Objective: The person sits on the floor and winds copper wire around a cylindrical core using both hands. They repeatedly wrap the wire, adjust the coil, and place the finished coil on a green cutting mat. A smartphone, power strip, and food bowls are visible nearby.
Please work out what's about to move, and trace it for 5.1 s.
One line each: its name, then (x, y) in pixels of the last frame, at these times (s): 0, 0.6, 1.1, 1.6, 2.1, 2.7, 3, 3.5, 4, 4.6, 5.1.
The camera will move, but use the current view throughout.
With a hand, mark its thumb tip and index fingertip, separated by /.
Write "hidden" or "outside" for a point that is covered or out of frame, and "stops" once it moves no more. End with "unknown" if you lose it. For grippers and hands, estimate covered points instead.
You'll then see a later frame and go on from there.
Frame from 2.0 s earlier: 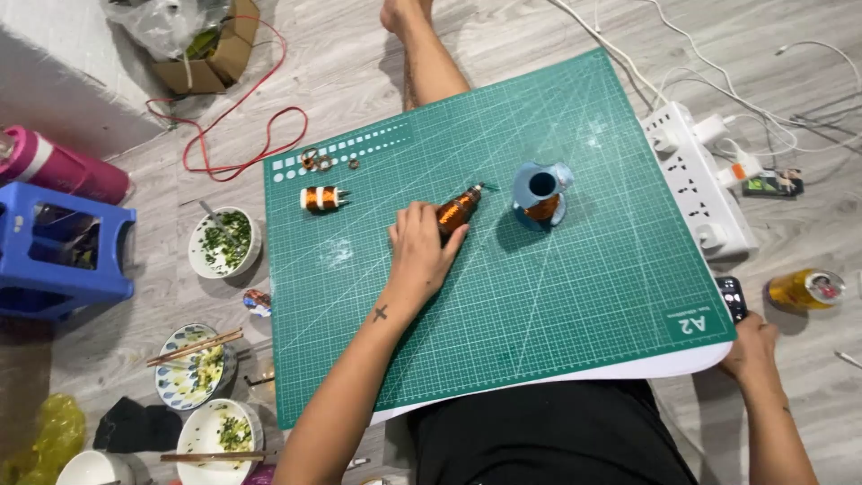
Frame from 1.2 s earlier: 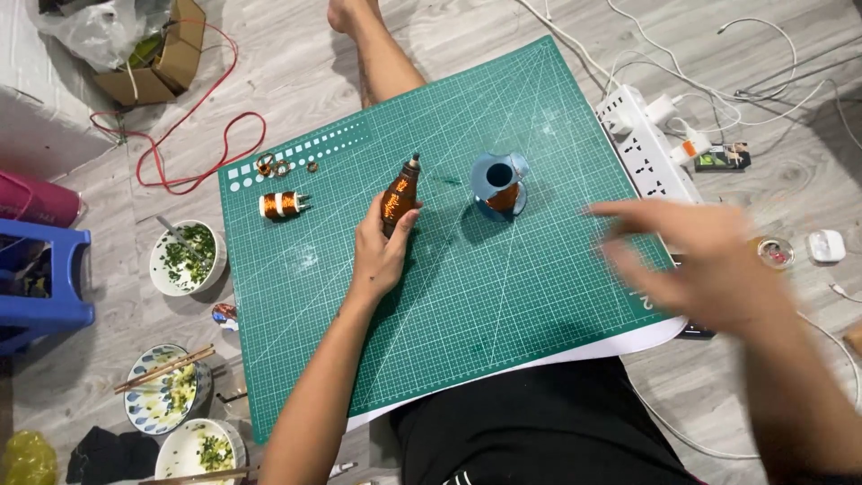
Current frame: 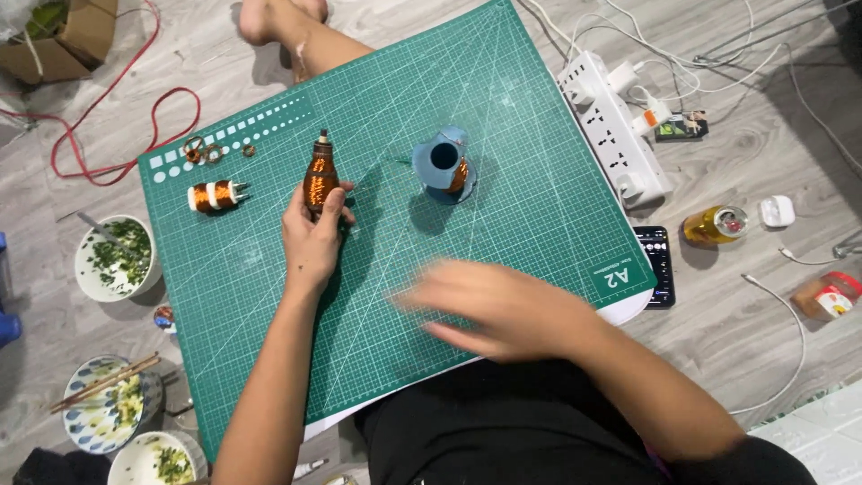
copper-wound core with a metal shaft: (321, 182) (325, 192) (329, 192) (329, 192) (323, 189) (325, 192) (325, 192) (332, 195) (329, 192) (322, 190) (252, 179)
blue spool of copper wire: (444, 167) (444, 167) (444, 167) (444, 167) (444, 167) (444, 167) (444, 167) (444, 167) (444, 167) (444, 167) (421, 199)
black smartphone: (653, 267) (653, 267) (653, 267) (653, 267) (653, 267) (655, 268) (656, 264) (661, 251) (704, 292) (711, 303) (727, 326)
left hand: (337, 187)/(337, 186) (344, 201)/(343, 192) (349, 201)/(348, 194) (349, 201)/(346, 191) (343, 196)/(339, 193) (346, 200)/(341, 198) (343, 200)/(339, 195) (352, 203)/(347, 203) (348, 200)/(342, 199) (339, 197)/(341, 199) (266, 177)/(275, 184)
right hand: (444, 310)/(414, 287) (679, 269)/(685, 267) (670, 268)/(681, 272) (676, 265)/(681, 267) (668, 277)/(677, 268) (664, 321)/(675, 264) (664, 310)/(672, 262) (658, 271)/(681, 245) (691, 308)/(723, 275) (577, 206)/(578, 181) (401, 206)/(448, 207)

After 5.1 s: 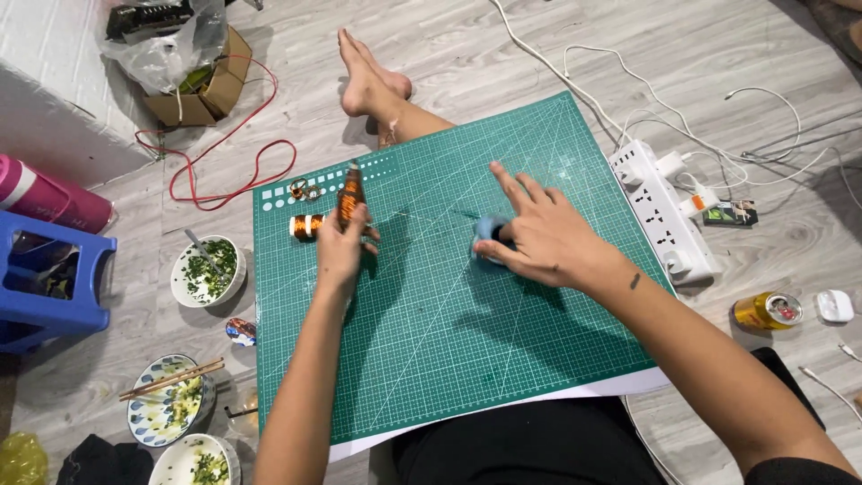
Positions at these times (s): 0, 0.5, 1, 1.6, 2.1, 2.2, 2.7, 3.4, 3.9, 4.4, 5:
copper-wound core with a metal shaft: (350, 205) (226, 139) (219, 186) (400, 236) (451, 276) (430, 252) (457, 281) (449, 272) (428, 252) (399, 232) (451, 295)
blue spool of copper wire: (493, 240) (515, 248) (564, 176) (562, 191) (562, 191) (562, 191) (562, 191) (562, 191) (531, 223) (504, 235) (498, 250)
left hand: (362, 204)/(366, 212) (239, 139)/(241, 150) (245, 184)/(237, 173) (415, 255)/(398, 230) (445, 290)/(429, 261) (426, 271)/(408, 247) (449, 298)/(441, 272) (432, 288)/(425, 265) (419, 275)/(411, 248) (401, 252)/(380, 241) (435, 312)/(434, 275)
right hand: (477, 243)/(511, 252) (478, 260)/(519, 265) (532, 188)/(579, 175) (448, 270)/(449, 271) (465, 227)/(444, 227) (472, 277)/(460, 278) (453, 224)/(433, 222) (447, 218)/(441, 229) (456, 248)/(440, 246) (446, 272)/(443, 275) (450, 256)/(450, 260)

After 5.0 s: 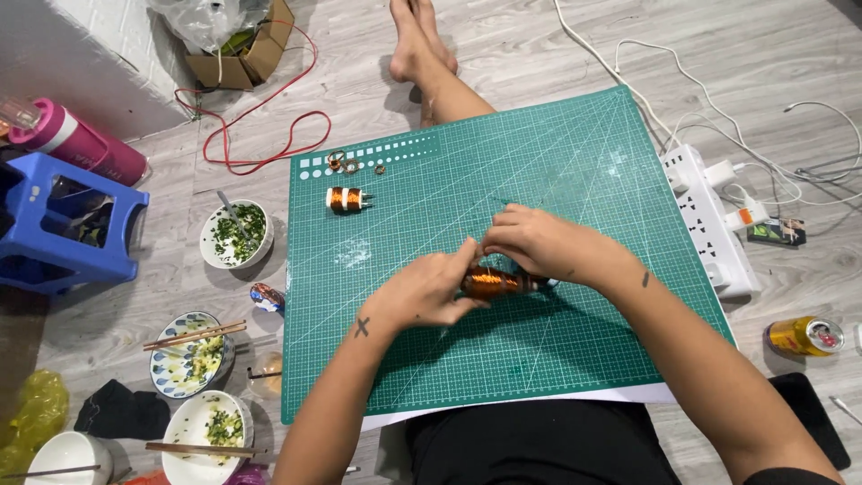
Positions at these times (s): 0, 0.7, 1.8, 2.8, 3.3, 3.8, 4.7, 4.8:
copper-wound core with a metal shaft: (490, 283) (464, 220) (266, 182) (446, 215) (491, 256) (473, 235) (508, 276) (501, 269)
blue spool of copper wire: (544, 242) (536, 257) (592, 193) (610, 201) stops
left hand: (472, 299)/(475, 262) (477, 234)/(469, 217) (275, 177)/(276, 185) (458, 233)/(449, 209) (474, 271)/(477, 238) (456, 247)/(452, 232) (481, 283)/(489, 267) (478, 279)/(483, 261)
right hand: (493, 243)/(492, 247) (528, 225)/(527, 205) (548, 194)/(575, 151) (482, 250)/(470, 240) (504, 232)/(496, 231) (496, 260)/(487, 259) (509, 226)/(496, 234) (507, 230)/(491, 234)

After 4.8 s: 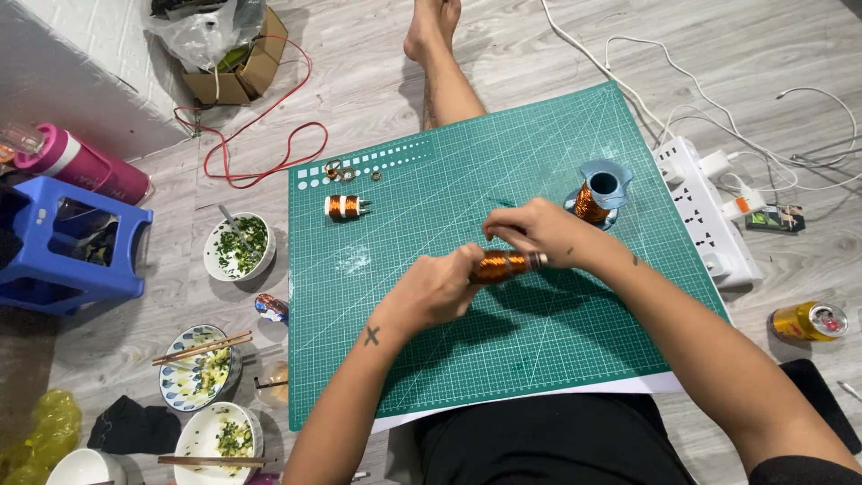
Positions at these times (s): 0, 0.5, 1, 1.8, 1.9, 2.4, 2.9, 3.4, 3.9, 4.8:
copper-wound core with a metal shaft: (493, 267) (458, 235) (492, 273) (459, 223) (462, 224) (482, 237) (480, 234) (477, 220) (482, 210) (478, 222)
blue spool of copper wire: (597, 195) (565, 227) (569, 214) stops
left hand: (471, 277)/(475, 259) (437, 251)/(442, 228) (469, 283)/(478, 256) (473, 241)/(459, 213) (472, 240)/(458, 213) (471, 255)/(471, 227) (477, 253)/(473, 221) (486, 236)/(452, 192) (488, 216)/(475, 189) (477, 207)/(472, 200)
right hand: (497, 227)/(482, 232) (488, 252)/(478, 250) (503, 233)/(487, 234) (488, 240)/(501, 242) (490, 241)/(500, 240) (498, 235)/(495, 225) (497, 233)/(482, 215) (502, 225)/(479, 195) (501, 222)/(486, 192) (494, 227)/(499, 224)

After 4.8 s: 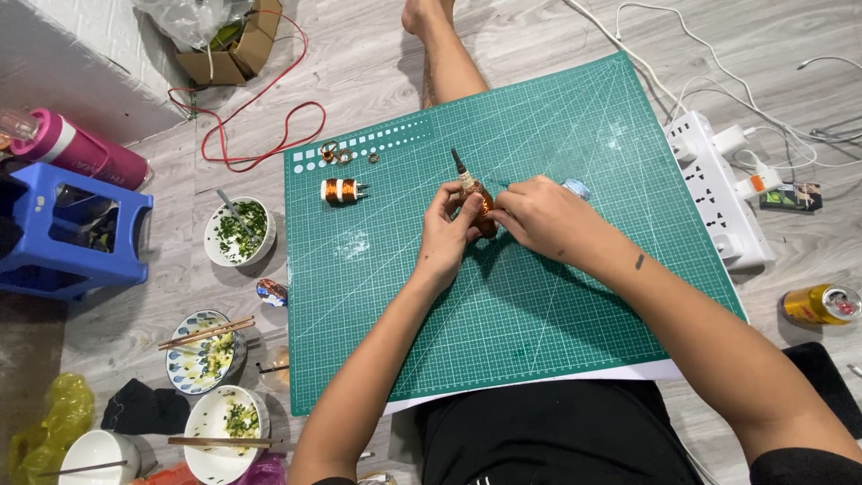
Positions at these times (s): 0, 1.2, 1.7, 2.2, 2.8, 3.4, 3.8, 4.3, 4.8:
copper-wound core with a metal shaft: (480, 207) (473, 210) (461, 205) (354, 161) (157, 203) (447, 218) (451, 230) (468, 266) (474, 241)
blue spool of copper wire: (570, 195) (570, 195) (544, 206) (572, 220) (605, 154) (611, 158) stops
left hand: (478, 192)/(473, 184) (487, 214)/(485, 189) (476, 217)/(472, 183) (375, 175)/(369, 142) (178, 213)/(168, 167) (461, 233)/(466, 185) (442, 246)/(462, 208) (457, 267)/(471, 233) (472, 247)/(462, 219)
right hand: (495, 212)/(501, 210) (504, 216)/(511, 211) (516, 217)/(515, 185) (529, 232)/(538, 163) (560, 174)/(571, 113) (471, 239)/(471, 222) (484, 236)/(486, 235) (495, 236)/(497, 235) (486, 245)/(492, 240)

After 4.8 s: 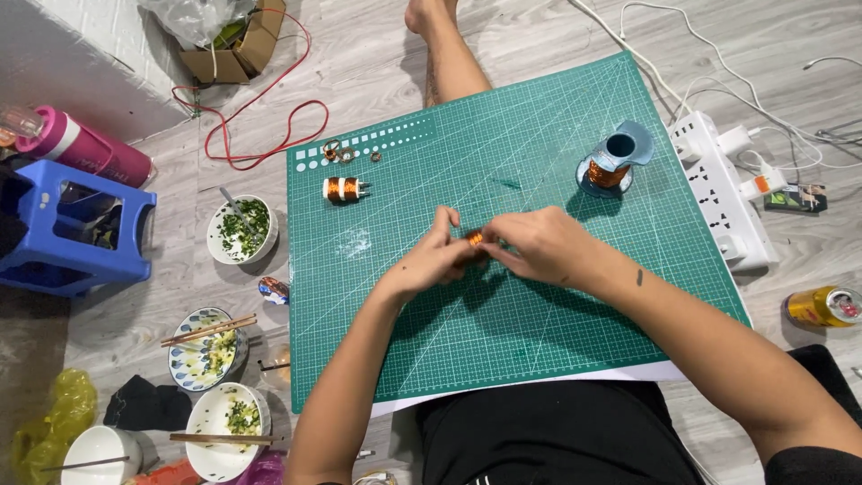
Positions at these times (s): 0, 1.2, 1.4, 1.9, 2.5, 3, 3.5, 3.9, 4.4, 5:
copper-wound core with a metal shaft: (475, 241) (469, 237) (445, 216) (471, 264) (488, 254) (448, 217) (481, 273) (463, 230) (449, 235) (469, 267)
blue spool of copper wire: (613, 159) (613, 159) (613, 159) (613, 159) (613, 159) (613, 159) (580, 183) (570, 202) (560, 198) (536, 200)
left hand: (473, 248)/(464, 220) (471, 243)/(457, 216) (442, 220)/(422, 194) (465, 275)/(467, 241) (473, 278)/(479, 241) (472, 231)/(455, 228) (474, 293)/(479, 279) (467, 249)/(463, 243) (475, 251)/(465, 249) (466, 295)/(454, 268)
right hand: (487, 246)/(493, 241) (489, 238)/(487, 239) (483, 255)/(483, 256) (496, 215)/(496, 214) (492, 224)/(492, 220) (484, 235)/(484, 235) (494, 227)/(496, 224) (486, 246)/(485, 244) (491, 230)/(488, 228) (487, 239)/(487, 235)

